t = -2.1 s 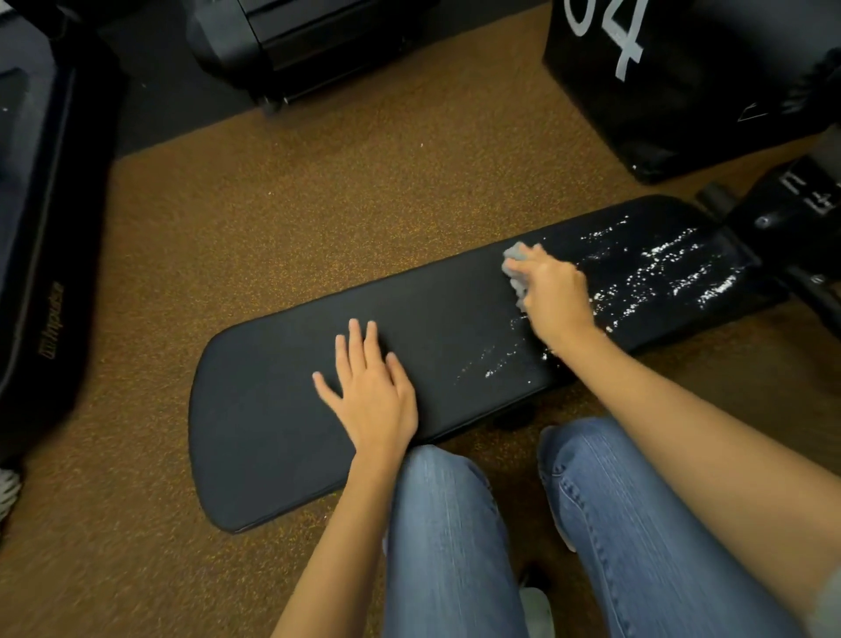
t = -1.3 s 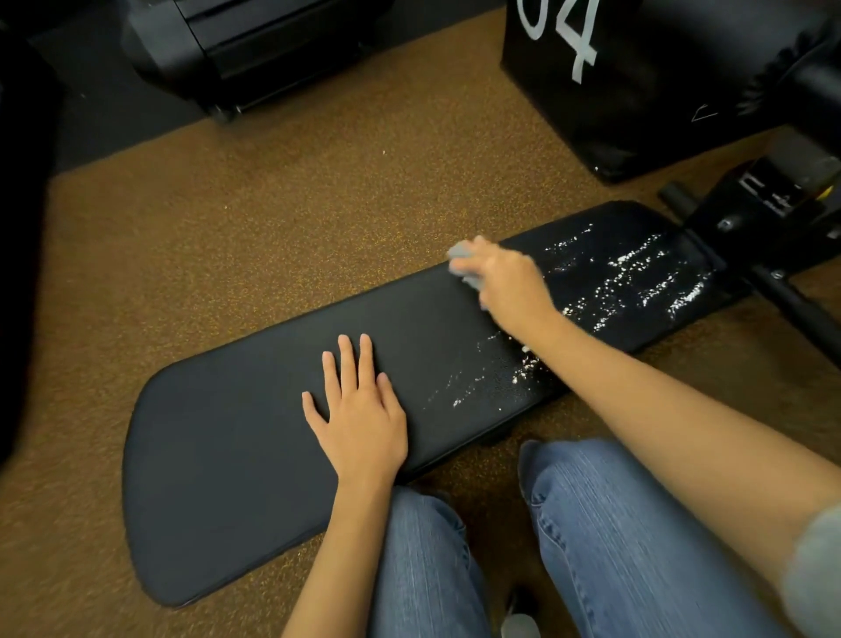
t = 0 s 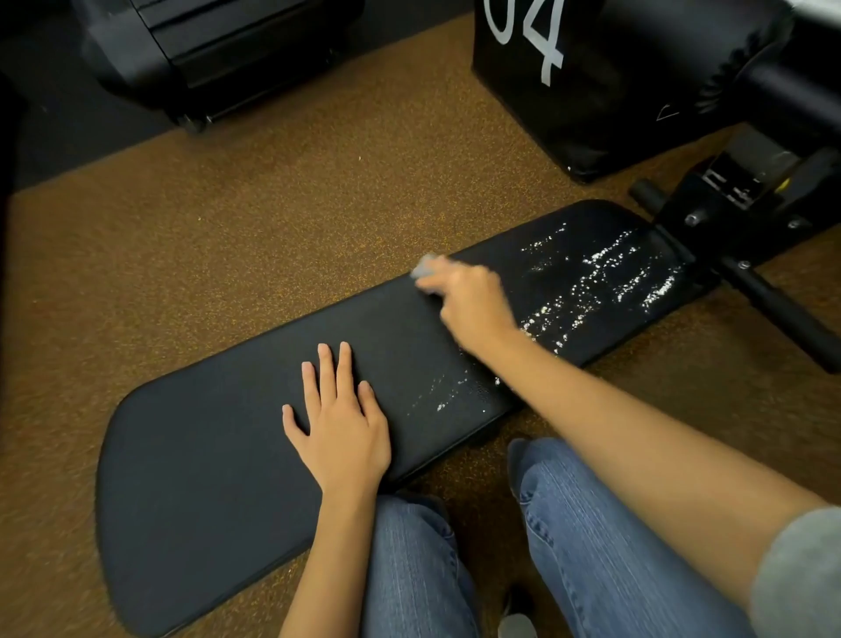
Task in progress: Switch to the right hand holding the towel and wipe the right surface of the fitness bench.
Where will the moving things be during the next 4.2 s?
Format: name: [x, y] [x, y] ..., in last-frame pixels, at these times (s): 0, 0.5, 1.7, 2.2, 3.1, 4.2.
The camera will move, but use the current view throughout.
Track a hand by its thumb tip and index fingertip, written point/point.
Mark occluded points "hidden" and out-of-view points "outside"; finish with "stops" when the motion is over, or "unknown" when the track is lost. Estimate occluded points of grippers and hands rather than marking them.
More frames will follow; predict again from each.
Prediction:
small gray towel: [424, 268] [388, 327] [417, 415] [406, 432] [525, 344] [485, 361]
left hand: [356, 383]/[338, 343] [354, 386]/[339, 345] [354, 397]/[336, 356] [351, 395]/[335, 353] [369, 386]/[344, 355] [422, 390]/[394, 352]
right hand: [455, 296]/[420, 287] [424, 351]/[388, 345] [462, 450]/[421, 428] [455, 466]/[413, 446] [564, 375]/[532, 358] [545, 389]/[495, 372]

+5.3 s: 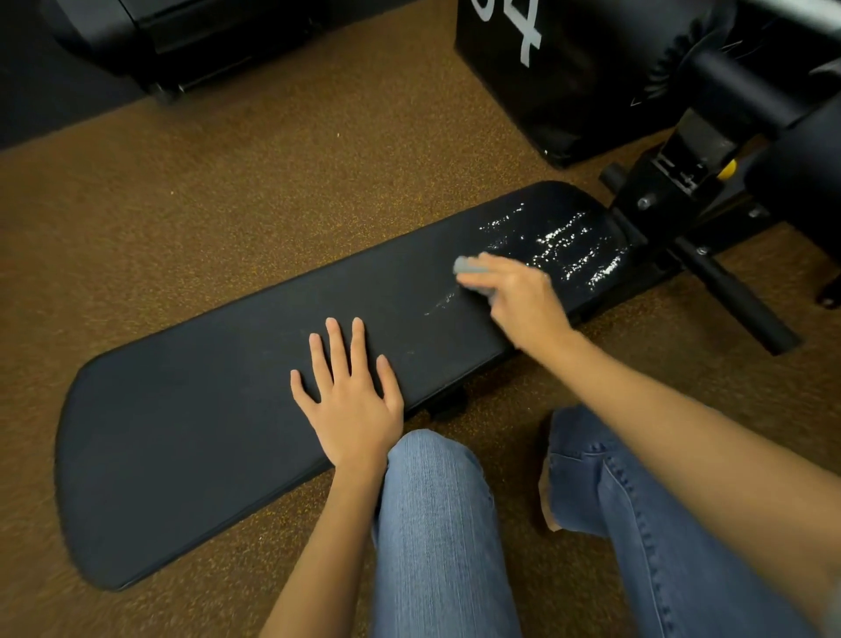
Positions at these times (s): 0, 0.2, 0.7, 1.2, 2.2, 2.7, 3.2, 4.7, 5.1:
small gray towel: [470, 270] [426, 298] [439, 291] [411, 319] [401, 272] [409, 292] [474, 234] [528, 219] [542, 242]
left hand: [376, 360]/[351, 324] [375, 360]/[350, 325] [375, 359]/[351, 324] [375, 359]/[350, 324] [375, 360]/[351, 324] [376, 361]/[351, 326] [393, 332]/[368, 300] [467, 303]/[443, 265] [468, 306]/[444, 267]
right hand: [503, 293]/[468, 276] [468, 325]/[426, 313] [479, 316]/[439, 300] [455, 339]/[413, 330] [449, 289]/[407, 282] [456, 308]/[411, 299] [511, 257]/[475, 242] [561, 248]/[526, 221] [576, 270]/[542, 248]

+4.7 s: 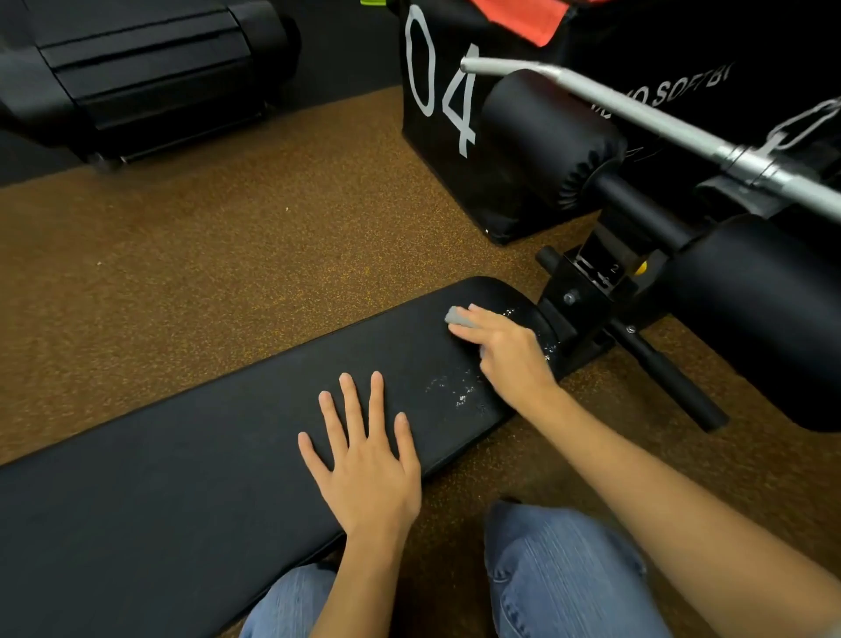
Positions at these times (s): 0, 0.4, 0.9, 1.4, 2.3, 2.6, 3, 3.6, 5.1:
small gray towel: [459, 317] [473, 342] [477, 340] [509, 359] [513, 382] [531, 328] [525, 301] [482, 345] [408, 311]
right hand: [492, 347]/[456, 320] [508, 370]/[472, 348] [510, 371]/[475, 346] [529, 395]/[495, 367] [538, 414]/[503, 388] [551, 368]/[523, 340] [550, 328]/[523, 304] [491, 376]/[455, 359] [442, 330]/[405, 313]

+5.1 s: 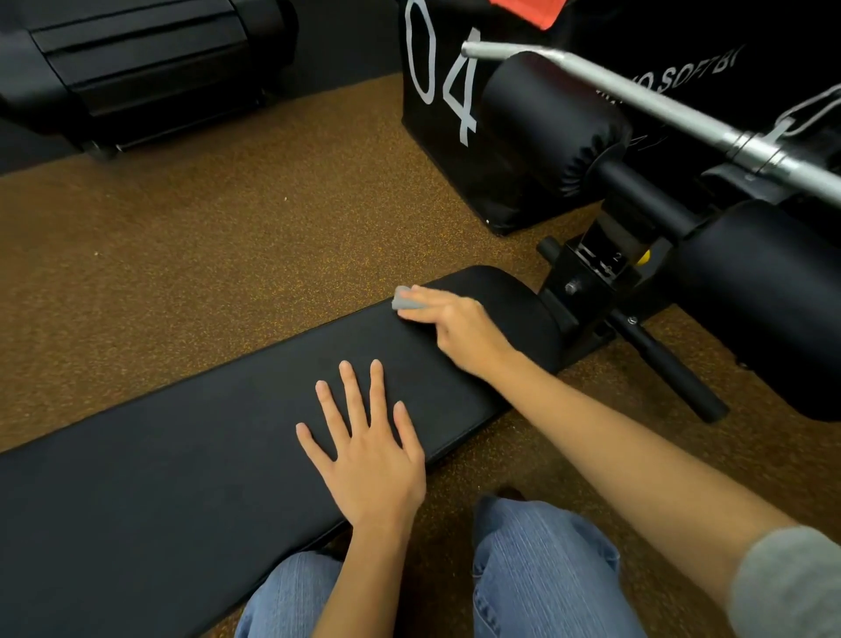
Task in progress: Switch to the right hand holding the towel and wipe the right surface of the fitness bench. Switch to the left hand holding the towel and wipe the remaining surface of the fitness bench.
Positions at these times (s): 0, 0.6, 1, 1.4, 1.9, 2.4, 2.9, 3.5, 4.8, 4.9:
small gray towel: [407, 300] [413, 339] [417, 338] [425, 325] [453, 229] [485, 325] [474, 355] [478, 363] [470, 369] [446, 341]
left hand: [395, 408]/[369, 364] [394, 394]/[367, 357] [388, 304]/[373, 298] [404, 285]/[400, 279] [426, 266]/[420, 256] [488, 361]/[494, 319] [494, 390]/[500, 346] [504, 396]/[500, 363] [474, 392]/[466, 359] [447, 357]/[438, 326]
right hand: [442, 319]/[404, 302] [435, 307]/[422, 275] [439, 316]/[428, 300] [424, 323]/[426, 305] [490, 262]/[480, 250] [526, 343]/[528, 317] [530, 346]/[532, 312] [549, 340]/[539, 318] [514, 362]/[512, 322] [507, 365]/[503, 321]

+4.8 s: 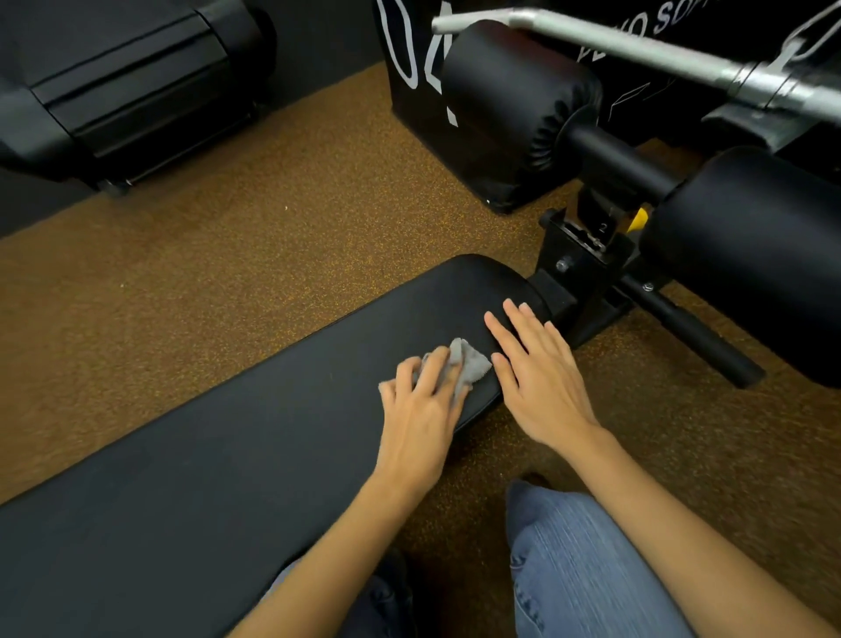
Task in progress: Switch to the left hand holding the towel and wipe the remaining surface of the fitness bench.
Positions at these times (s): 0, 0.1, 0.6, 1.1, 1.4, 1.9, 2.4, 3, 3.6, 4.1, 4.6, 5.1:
small gray towel: [456, 364] [430, 338] [383, 391] [343, 382] [330, 365] [341, 411] [242, 392] [293, 408] [280, 453] [219, 430] [196, 445] [106, 469]
left hand: [460, 389]/[452, 354] [431, 355]/[421, 324] [385, 409]/[379, 378] [343, 401]/[331, 369] [334, 388]/[325, 357] [357, 440]/[359, 390] [244, 407]/[243, 380] [292, 431]/[292, 398] [281, 484]/[281, 440] [218, 450]/[212, 415] [193, 464]/[182, 429] [111, 486]/[94, 455]
right hand: [501, 353]/[495, 311] [494, 357]/[485, 312] [410, 389]/[404, 348] [408, 400]/[404, 349] [396, 407]/[395, 355] [392, 405]/[379, 364] [393, 399]/[380, 364] [371, 425]/[359, 375] [339, 457]/[313, 419] stops

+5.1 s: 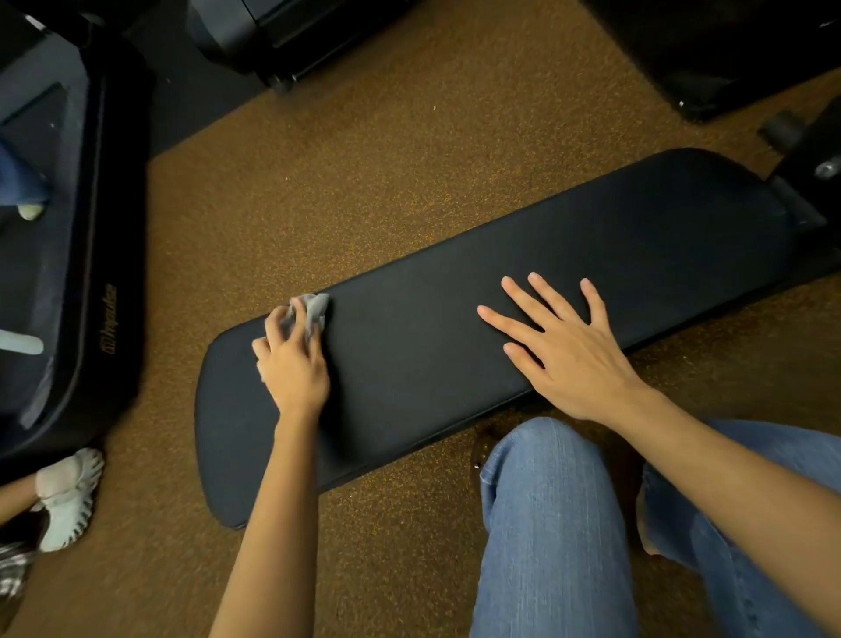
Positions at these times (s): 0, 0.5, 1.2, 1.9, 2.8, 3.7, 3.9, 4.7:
small gray towel: [309, 313] [337, 329] [350, 411] [261, 429] [265, 333] [422, 250] [481, 247] [634, 286]
left hand: [313, 327]/[301, 301] [334, 346]/[328, 313] [354, 433]/[354, 393] [255, 445]/[246, 415] [278, 341]/[267, 329] [428, 260]/[427, 251] [486, 264]/[482, 242] [621, 251]/[638, 240]
right hand: [511, 342]/[488, 301] [473, 366]/[443, 340] [470, 365]/[442, 340] [469, 365]/[438, 340] [466, 365]/[435, 340] [467, 363]/[441, 343] [514, 320]/[503, 324] [682, 235]/[676, 238]

